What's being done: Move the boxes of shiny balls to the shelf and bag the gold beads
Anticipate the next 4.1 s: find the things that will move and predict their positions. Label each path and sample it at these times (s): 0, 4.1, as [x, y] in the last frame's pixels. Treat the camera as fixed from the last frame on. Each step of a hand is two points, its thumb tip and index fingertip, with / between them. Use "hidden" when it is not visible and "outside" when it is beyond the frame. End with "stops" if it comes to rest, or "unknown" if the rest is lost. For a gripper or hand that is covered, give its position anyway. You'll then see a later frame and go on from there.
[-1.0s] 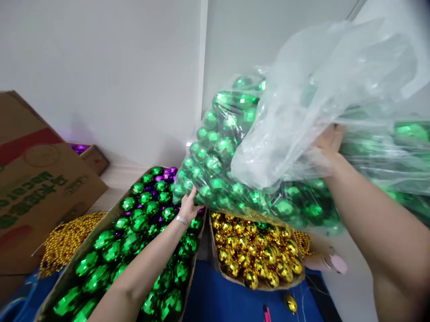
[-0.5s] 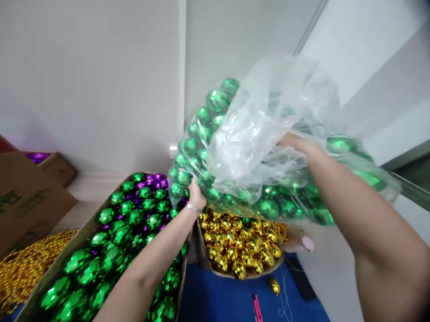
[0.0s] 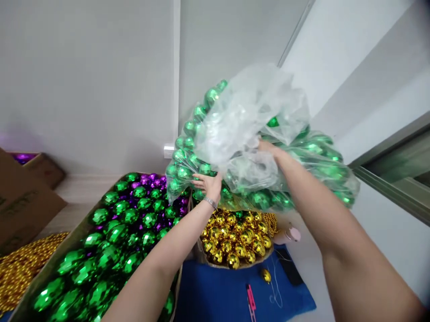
clear plastic bag of shiny green balls: [252, 152] [235, 154]
left hand: [221, 172]/[193, 176] [193, 223]/[191, 218]
right hand: [247, 154]/[242, 143] [238, 158]/[241, 152]

